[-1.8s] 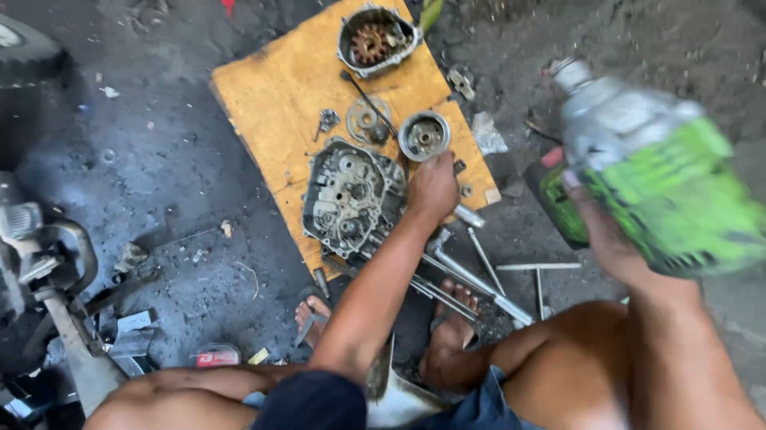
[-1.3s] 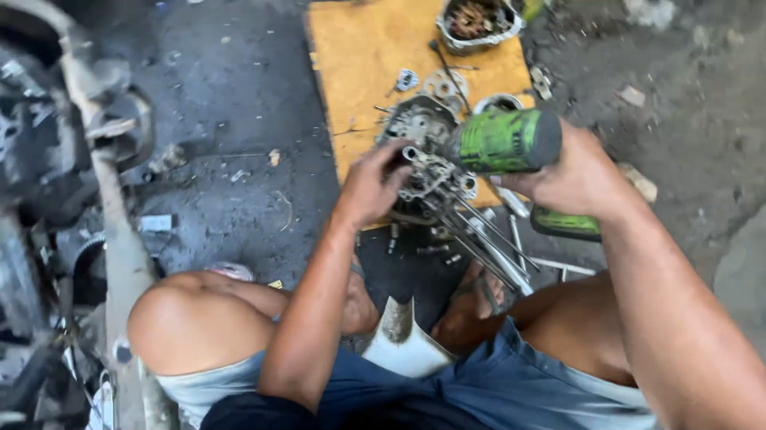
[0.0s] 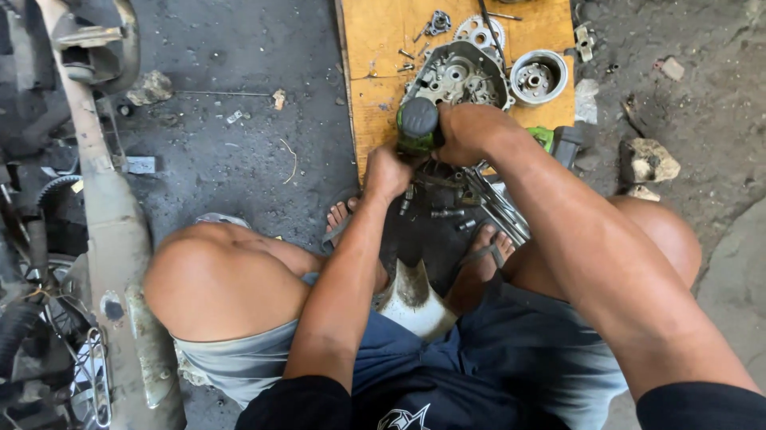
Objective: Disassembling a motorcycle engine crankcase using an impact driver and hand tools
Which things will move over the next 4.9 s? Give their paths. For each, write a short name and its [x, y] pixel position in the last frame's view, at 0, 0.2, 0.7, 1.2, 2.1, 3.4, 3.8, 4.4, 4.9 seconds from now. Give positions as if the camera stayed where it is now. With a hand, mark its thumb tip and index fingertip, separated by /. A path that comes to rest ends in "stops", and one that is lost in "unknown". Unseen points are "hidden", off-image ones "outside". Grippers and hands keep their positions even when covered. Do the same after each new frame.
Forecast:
green cordless impact driver: [418, 127] [415, 132] [411, 131] [424, 125] [457, 87] hidden [576, 238] stops
engine crankcase with long studs: [455, 98] [456, 95] [456, 96] [455, 91] [456, 116] [456, 116] [456, 116] [428, 103] [434, 98]
left hand: [423, 153]/[413, 144] [423, 158]/[409, 150] [423, 161]/[407, 155] [428, 157]/[411, 148] [432, 127]/[428, 103] [523, 205]/[513, 220] [533, 206]/[518, 219] [468, 195]/[470, 206] [491, 227]/[490, 225]
right hand: [431, 157]/[446, 121] [439, 157]/[446, 129] [425, 158]/[441, 133] [435, 159]/[446, 128] [478, 151]/[493, 108] unknown

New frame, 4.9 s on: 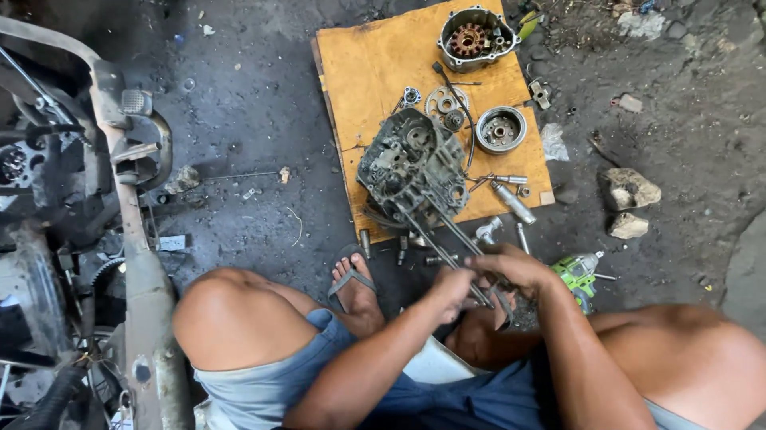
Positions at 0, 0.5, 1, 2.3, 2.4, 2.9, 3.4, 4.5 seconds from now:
metal timing chain: hidden [453, 259] [456, 258] [443, 253] [441, 253] [431, 261] [422, 254] [424, 250]
left hand: [481, 274]/[481, 272] [493, 283]/[496, 280] [493, 279]/[497, 275] [493, 288]/[497, 279] [488, 286]/[491, 278] [460, 289]/[458, 285] [417, 277]/[391, 272] [424, 258]/[421, 251]
right hand: [468, 259]/[470, 259] [471, 268]/[481, 266] [462, 260]/[476, 261] [459, 265]/[475, 270] [457, 264]/[471, 273] [443, 271]/[458, 285] [445, 272]/[461, 280] [446, 269]/[457, 229]

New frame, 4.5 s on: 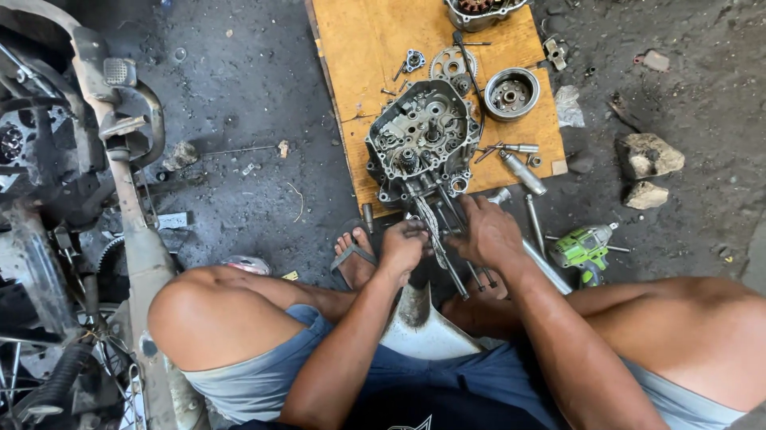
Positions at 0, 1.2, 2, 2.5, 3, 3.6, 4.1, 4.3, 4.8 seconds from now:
metal timing chain: [427, 223] [419, 183] [414, 164] [401, 146] [387, 141] [374, 127] [382, 117] [407, 120] [397, 131]
left hand: [427, 232]/[424, 225] [401, 153]/[400, 152] [406, 148]/[409, 146] [390, 118]/[387, 104] [371, 106]/[369, 100] [339, 89]/[340, 86] [355, 101]/[362, 94] [395, 106]/[400, 100] [374, 89]/[376, 82]
right hand: [450, 242]/[461, 201] [438, 219]/[446, 226] [449, 215]/[446, 213] [448, 225]/[443, 220] [455, 222]/[440, 207] [449, 226]/[445, 206] [455, 199]/[453, 187] [456, 196]/[458, 183] [426, 152]/[425, 144]

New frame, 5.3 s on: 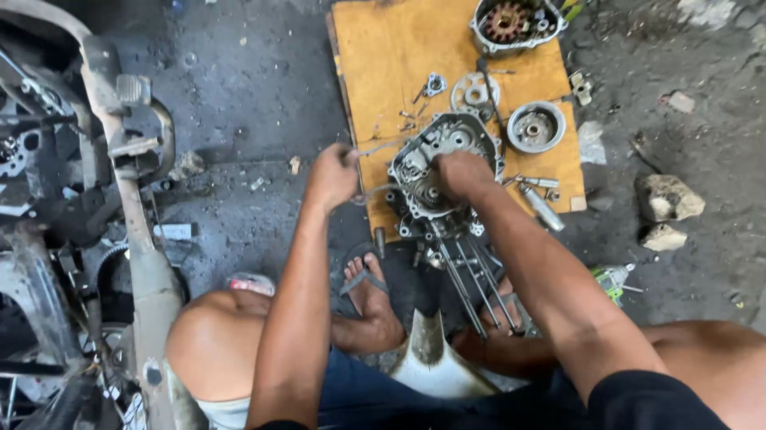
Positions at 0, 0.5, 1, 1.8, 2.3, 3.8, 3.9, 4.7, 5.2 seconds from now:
metal timing chain: [381, 161] [409, 143] [404, 163] [445, 137] [452, 177] [393, 164] [387, 163] [422, 162] [402, 151]
left hand: [356, 149]/[356, 150] [371, 115]/[380, 110] [375, 166]/[373, 153] [446, 93]/[438, 106] [433, 163]/[431, 184] [341, 129]/[339, 136] [336, 131]/[331, 142] [422, 142]/[409, 144] [367, 140]/[370, 145]
right hand: [434, 176]/[439, 175] [420, 210]/[423, 192] [424, 235]/[427, 230] [443, 181]/[447, 178] [429, 236]/[432, 226] [412, 249]/[412, 237] [412, 249]/[412, 237] [411, 252]/[411, 244] [442, 170]/[442, 151]

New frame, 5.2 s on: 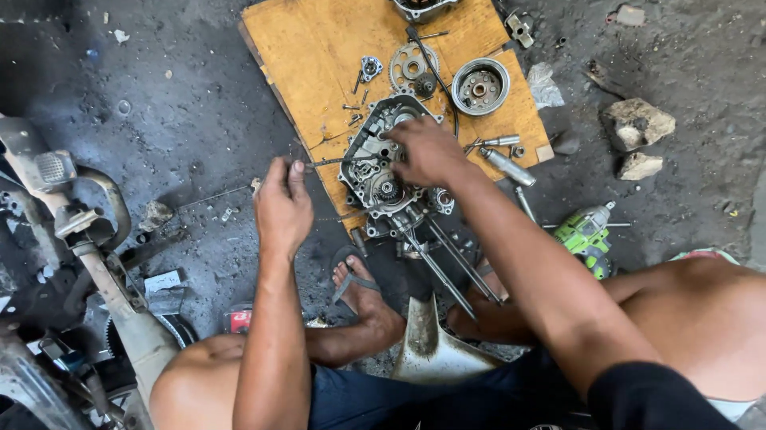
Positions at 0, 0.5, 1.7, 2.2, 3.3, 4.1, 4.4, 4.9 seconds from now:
engine crankcase with long studs: [390, 161] [390, 161] [390, 161] [410, 167] stops
metal timing chain: [339, 167] [327, 192] [363, 174] [389, 185] [387, 176] [402, 195] [394, 196] [395, 193]
left hand: [298, 168]/[304, 170] [288, 178]/[290, 180] [356, 189]/[358, 180] [378, 192]/[383, 177] [365, 207]/[375, 190] [397, 204]/[388, 200] [393, 182]/[387, 172] [406, 174]/[383, 175]
right hand: [393, 169]/[389, 148] [380, 180]/[381, 168] [477, 243]/[469, 240] [472, 244]/[463, 241] [468, 243]/[461, 238] [463, 245]/[461, 235] [457, 243]/[459, 242] [457, 243]/[460, 246]

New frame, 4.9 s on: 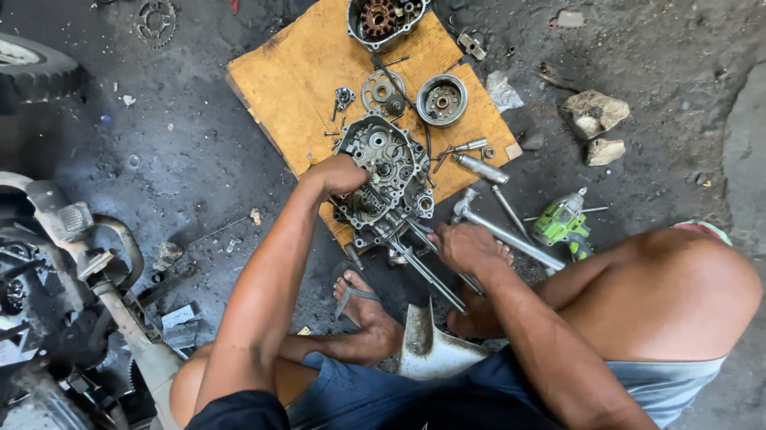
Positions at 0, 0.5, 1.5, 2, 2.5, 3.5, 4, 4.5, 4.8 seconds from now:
metal timing chain: [369, 197] [390, 196] [354, 148] [335, 145] [339, 138] [383, 211] [429, 144] [397, 83] [370, 92]
left hand: [374, 177]/[357, 182] [402, 193]/[380, 191] [334, 97]/[339, 103] [290, 85]/[292, 107] [320, 74]/[316, 88] [342, 160]/[338, 162] [317, 172]/[303, 161] [240, 236]/[234, 215] [257, 244]/[255, 217]
right hand: [432, 236]/[438, 240] [432, 238]/[438, 239] [430, 235]/[440, 238] [435, 231]/[447, 234] [438, 209]/[450, 199] [411, 194]/[413, 187] [434, 132]/[439, 139] [421, 67]/[428, 60] [417, 220]/[434, 211]

